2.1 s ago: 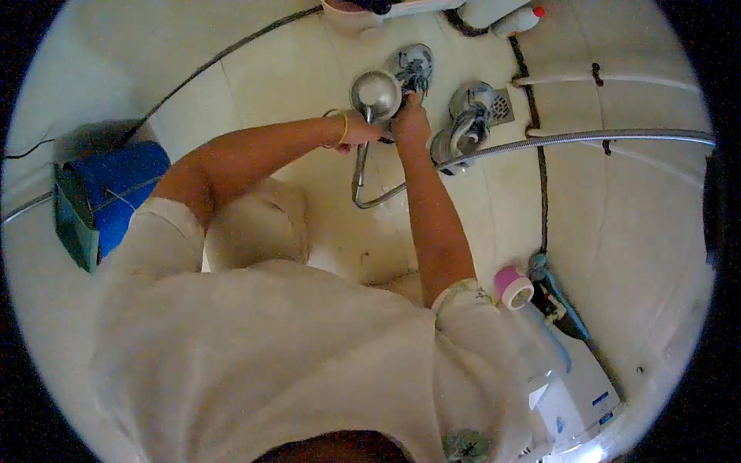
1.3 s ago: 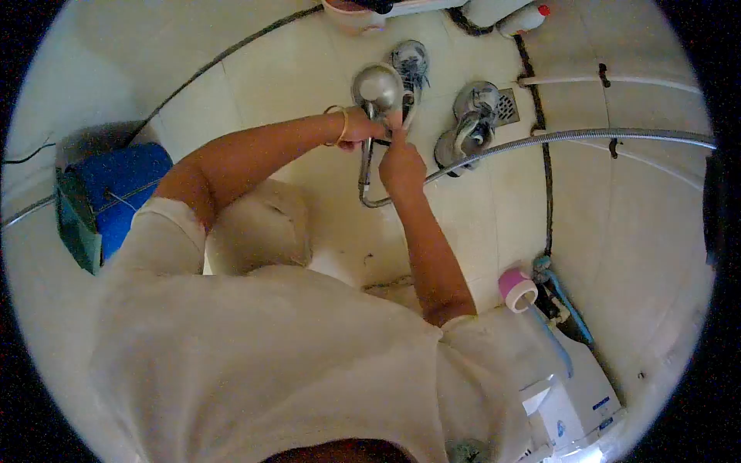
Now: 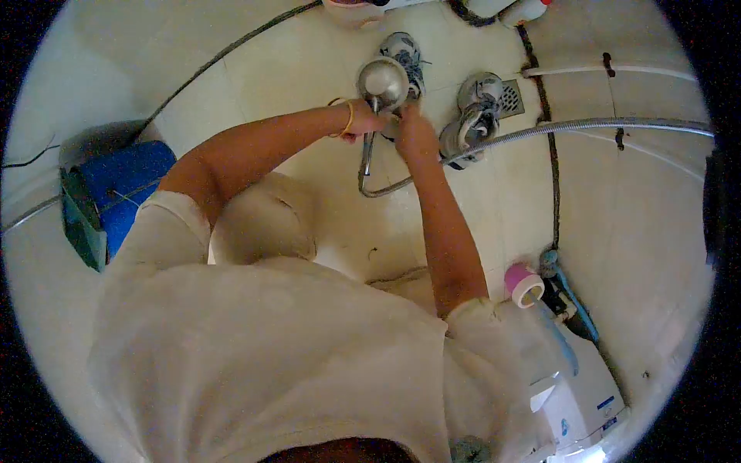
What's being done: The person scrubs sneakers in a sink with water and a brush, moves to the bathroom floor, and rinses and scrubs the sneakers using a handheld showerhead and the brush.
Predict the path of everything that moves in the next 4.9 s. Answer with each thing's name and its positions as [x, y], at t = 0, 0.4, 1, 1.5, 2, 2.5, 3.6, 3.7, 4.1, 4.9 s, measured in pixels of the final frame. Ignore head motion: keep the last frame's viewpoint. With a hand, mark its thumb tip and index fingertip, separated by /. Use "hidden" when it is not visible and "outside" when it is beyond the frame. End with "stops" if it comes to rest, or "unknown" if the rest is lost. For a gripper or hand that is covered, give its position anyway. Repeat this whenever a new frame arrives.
chrome handheld showerhead: [382, 87] [381, 89] [393, 98] [393, 101] [394, 96] [392, 102] [421, 113] [447, 116] [452, 112] [456, 124]
pink scrub brush: [408, 108] [413, 127] [417, 114] [431, 117] [429, 120] [426, 126] [491, 107] [499, 146] [492, 111] [482, 149]
left hand: [386, 129]/[366, 132] [385, 131]/[367, 134] [392, 138]/[367, 140] [392, 138]/[369, 141] [395, 139]/[373, 137] [390, 143]/[372, 142] [409, 158]/[389, 156] [424, 159]/[403, 155] [448, 160]/[424, 159] [446, 165]/[425, 165]
right hand: [409, 120]/[409, 104] [422, 138]/[421, 131] [432, 117]/[443, 109] [433, 121]/[450, 112] [435, 116]/[453, 106] [434, 130]/[444, 127] [479, 151]/[489, 135] [482, 174]/[491, 156] [487, 147]/[489, 137] [485, 152]/[503, 150]

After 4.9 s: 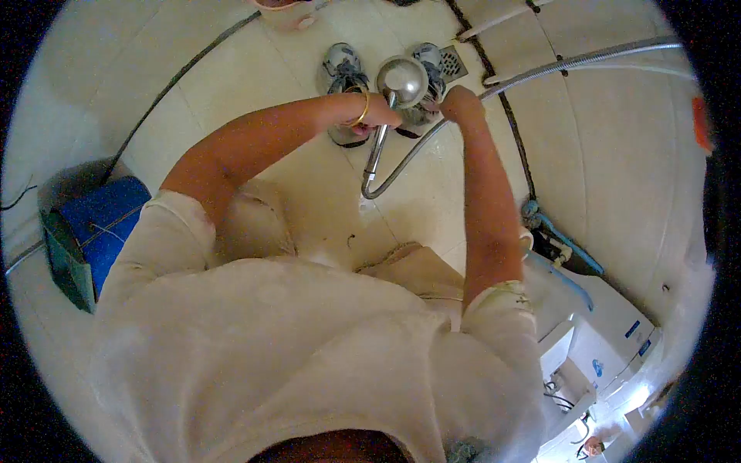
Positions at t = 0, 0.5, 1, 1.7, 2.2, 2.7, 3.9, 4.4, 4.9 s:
chrome handheld showerhead: [401, 84] [392, 80] [383, 77] [384, 84] [386, 93] [387, 94] [378, 98] [361, 99] [338, 93]
pink scrub brush: [431, 105] [427, 104] [424, 103] [427, 117] [418, 116] [432, 114] hidden [409, 126] [411, 127]
left hand: [399, 122]/[380, 127] [396, 122]/[375, 127] [388, 116]/[370, 119] [392, 126]/[378, 130] [396, 137]/[382, 140] [392, 134]/[376, 139] [396, 135]/[378, 145] [386, 134]/[373, 144] [371, 119]/[363, 132]
right hand: [434, 106]/[451, 103] [422, 107]/[428, 101] [427, 116]/[428, 110] [436, 130]/[443, 127] [436, 114]/[447, 111] [437, 121]/[456, 112] [413, 125]/[417, 121] [409, 133]/[418, 128] [415, 143]/[413, 127]

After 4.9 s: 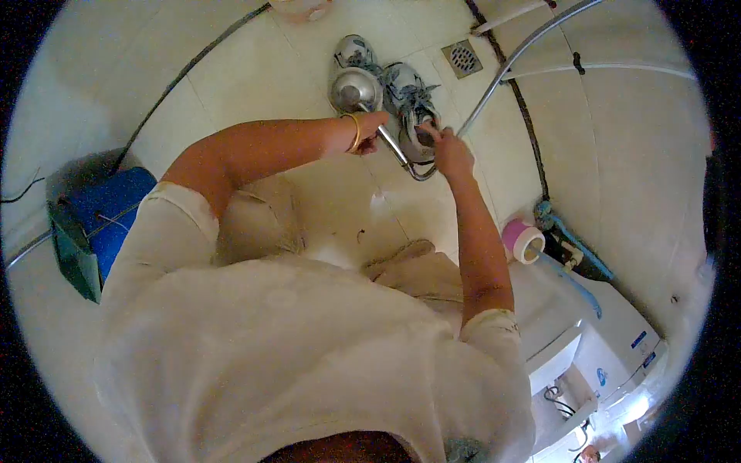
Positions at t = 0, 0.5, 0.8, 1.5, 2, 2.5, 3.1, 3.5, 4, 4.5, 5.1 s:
chrome handheld showerhead: [357, 95] [371, 101] [357, 95] [300, 93] [302, 87] [302, 86] [307, 82] [318, 82] [314, 90] [304, 85] [300, 80]
pink scrub brush: [428, 131] [428, 120] [429, 123] [431, 131] [431, 131] [431, 131] [431, 131] hidden hidden hidden [424, 40]
gray sneaker: [357, 61] [357, 61] [357, 61] [345, 68] [356, 14] outside [326, 55] stops
gray sneaker: [412, 110] [412, 110] [412, 110] [412, 110] [412, 110] [412, 110] [412, 110] [402, 91] [397, 88] [413, 66] [490, 23]
left hand: [389, 121]/[381, 134] [400, 131]/[388, 144] [392, 120]/[379, 136] [346, 112]/[335, 133] [339, 115]/[328, 130] [342, 113]/[329, 128] [345, 115]/[330, 132] [352, 116]/[340, 132] [350, 114]/[337, 132] [344, 111]/[327, 123] [342, 106]/[327, 120]
right hand: [432, 146]/[431, 130] [443, 132]/[449, 123] [398, 108]/[391, 109] [340, 82]/[359, 70] [393, 36]/[380, 30] [416, 12]/[395, 5] [370, 68]/[370, 68] [436, 83]/[430, 90] [417, 67]/[410, 75] [445, 64]/[433, 58] [521, 46]/[500, 12]

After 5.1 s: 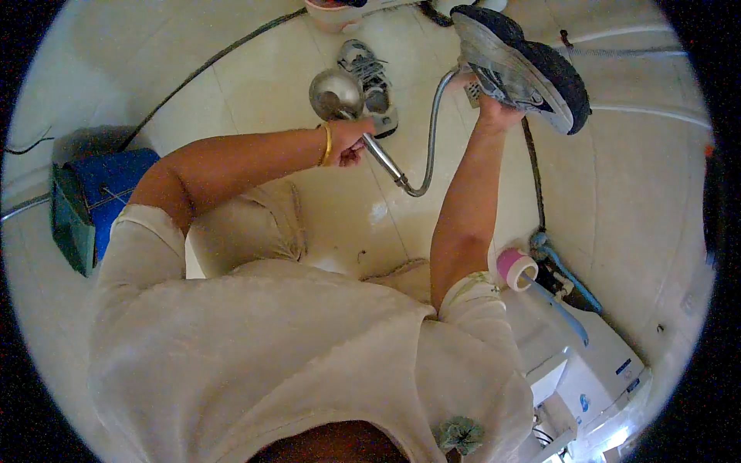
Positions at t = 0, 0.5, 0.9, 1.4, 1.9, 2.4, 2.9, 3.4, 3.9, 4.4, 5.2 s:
chrome handheld showerhead: [337, 97] [343, 100] [355, 104] [368, 114] [332, 105] [331, 102] [332, 96] [324, 95] [334, 108] [340, 121] [344, 112]
pink scrub brush: [460, 79] [463, 114] [451, 114] [441, 114] [429, 111] [371, 95] [367, 95] [378, 98] [383, 92] [375, 107] [405, 129]
gray sneaker: [521, 72] [482, 46] [436, 88] [427, 95] stops
left hand: [374, 129]/[358, 140] [377, 137]/[360, 146] [383, 143]/[365, 152] [390, 156]/[373, 169] [368, 135]/[353, 147] [367, 137]/[355, 146] [366, 130]/[353, 141] [361, 127]/[347, 136] [365, 138]/[355, 149] [366, 159]/[352, 166] [370, 154]/[358, 160]
right hand: [542, 92]/[528, 59] [519, 67]/[508, 48] [458, 81]/[450, 76] [440, 127]/[452, 120] [473, 146]/[469, 137] [382, 105]/[385, 106] [372, 106]/[375, 100] [397, 104]/[397, 99] [389, 104]/[392, 99] [390, 112]/[401, 94] [425, 155]/[428, 151]

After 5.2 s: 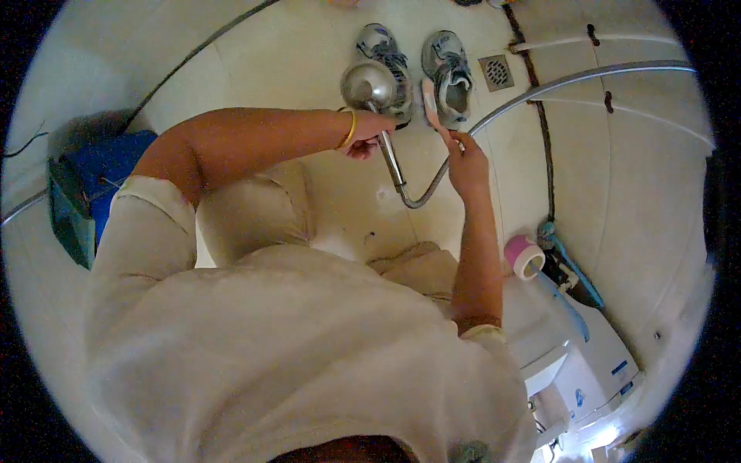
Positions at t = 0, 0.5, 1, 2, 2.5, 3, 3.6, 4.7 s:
chrome handheld showerhead: [368, 89] [361, 76] [335, 62] [332, 85] [345, 87] [370, 89] [354, 95] [386, 58]
pink scrub brush: [434, 111] [426, 105] [397, 50] [376, 95] [400, 132] [416, 108] [406, 126] [455, 67]
left hand: [393, 135]/[380, 140] [391, 114]/[378, 120] [364, 89]/[351, 98] [355, 115]/[343, 123] [362, 124]/[346, 127] [380, 124]/[367, 130] [376, 129]/[357, 136] [408, 97]/[392, 102]
right hand: [452, 139]/[454, 136] [439, 124]/[441, 121] [411, 84]/[414, 78] [399, 116]/[394, 107] [430, 161]/[426, 150] [417, 129]/[420, 132] [410, 157]/[414, 153] [461, 104]/[466, 106]

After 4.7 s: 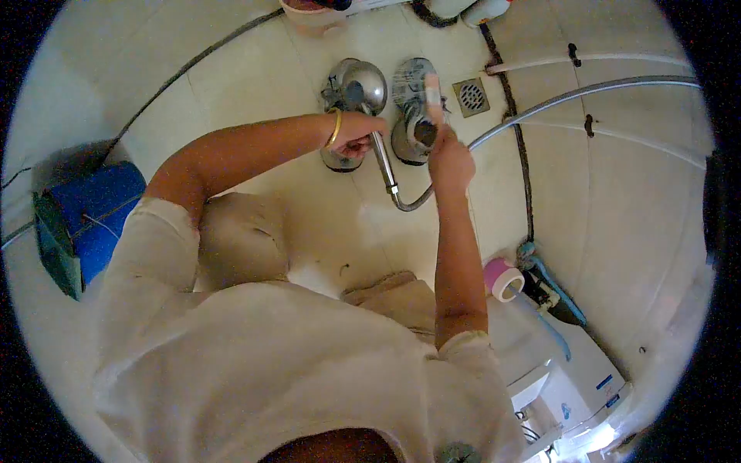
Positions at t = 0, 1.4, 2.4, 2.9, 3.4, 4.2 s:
chrome handheld showerhead: [364, 91] [357, 92] [395, 93] [388, 91] [389, 96] [394, 90]
pink scrub brush: [434, 100] [409, 83] [444, 116] [438, 158] [422, 127] [453, 114]
left hand: [385, 133]/[369, 138] [379, 133]/[364, 140] [401, 135]/[387, 139] stops
right hand: [440, 138]/[444, 140] [429, 113]/[424, 95] [452, 154]/[457, 149] [437, 187]/[439, 188] [430, 164]/[432, 148] [466, 114]/[484, 115]

